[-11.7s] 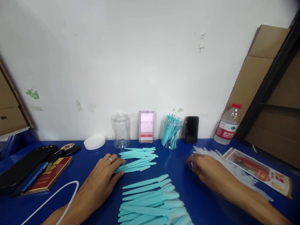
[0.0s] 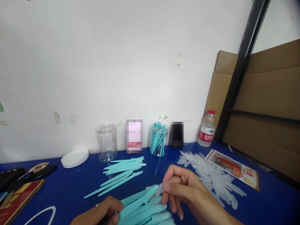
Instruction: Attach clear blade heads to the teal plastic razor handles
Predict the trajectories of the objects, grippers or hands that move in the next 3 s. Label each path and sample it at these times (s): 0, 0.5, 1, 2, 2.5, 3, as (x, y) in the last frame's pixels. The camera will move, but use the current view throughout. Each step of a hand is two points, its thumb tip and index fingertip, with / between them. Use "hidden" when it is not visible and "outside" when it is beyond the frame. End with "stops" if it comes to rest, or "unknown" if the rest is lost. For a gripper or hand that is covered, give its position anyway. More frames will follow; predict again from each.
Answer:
teal razor handle: hidden (141, 212) (145, 175) (133, 198) stops
teal razor handle: (104, 187) (104, 187) hidden hidden (111, 184) (111, 180)
clear blade head: (161, 189) (157, 200) (164, 173) (152, 190) (152, 187) (152, 187)
right hand: (163, 186)/(165, 189) (160, 197)/(164, 196) (166, 174)/(169, 177) (155, 181)/(155, 185) (190, 168)/(190, 167) (183, 164)/(182, 165)

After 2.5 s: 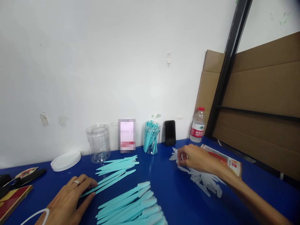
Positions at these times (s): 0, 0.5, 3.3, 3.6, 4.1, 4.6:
teal razor handle: (102, 185) (103, 181) (126, 194) (151, 153) (145, 158) (145, 158)
clear blade head: hidden (171, 159) (146, 186) (164, 155) (160, 159) (160, 159)
left hand: (96, 190)/(96, 187) (95, 190)/(93, 192) unknown
right hand: (180, 164)/(181, 163) (173, 161)/(173, 162) (150, 184)/(152, 186) (165, 155)/(165, 157) (162, 159)/(162, 161) (162, 159)/(162, 162)

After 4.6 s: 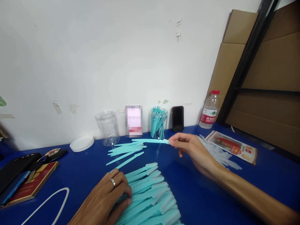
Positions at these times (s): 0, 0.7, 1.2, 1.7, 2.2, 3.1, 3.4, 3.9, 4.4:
teal razor handle: (152, 141) (150, 142) (150, 143) (150, 143) (141, 163) (136, 173) stops
clear blade head: (167, 142) (166, 143) (166, 143) (166, 144) (157, 157) (151, 162) (150, 160) (149, 166) (149, 166)
left hand: (131, 196)/(132, 201) (125, 176)/(122, 183) (130, 176)/(130, 180) (118, 186)/(133, 180) (118, 175)/(126, 170) (122, 177)/(128, 176) (123, 177)/(128, 178) (122, 178)/(125, 181) (126, 181)/(131, 172)
right hand: (170, 142)/(170, 145) (169, 143)/(169, 146) (168, 143)/(168, 146) (168, 144)/(168, 146) (159, 155)/(159, 157) (152, 159)/(154, 158) (154, 158)/(155, 156) (152, 163)/(151, 159) (152, 167)/(151, 166)

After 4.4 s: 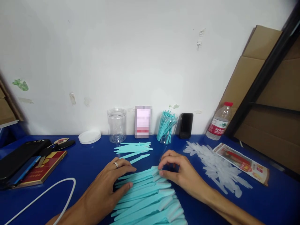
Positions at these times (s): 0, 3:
left hand: (132, 181)/(138, 173) (125, 174)/(126, 166)
right hand: (160, 171)/(158, 170) (192, 152)/(185, 150)

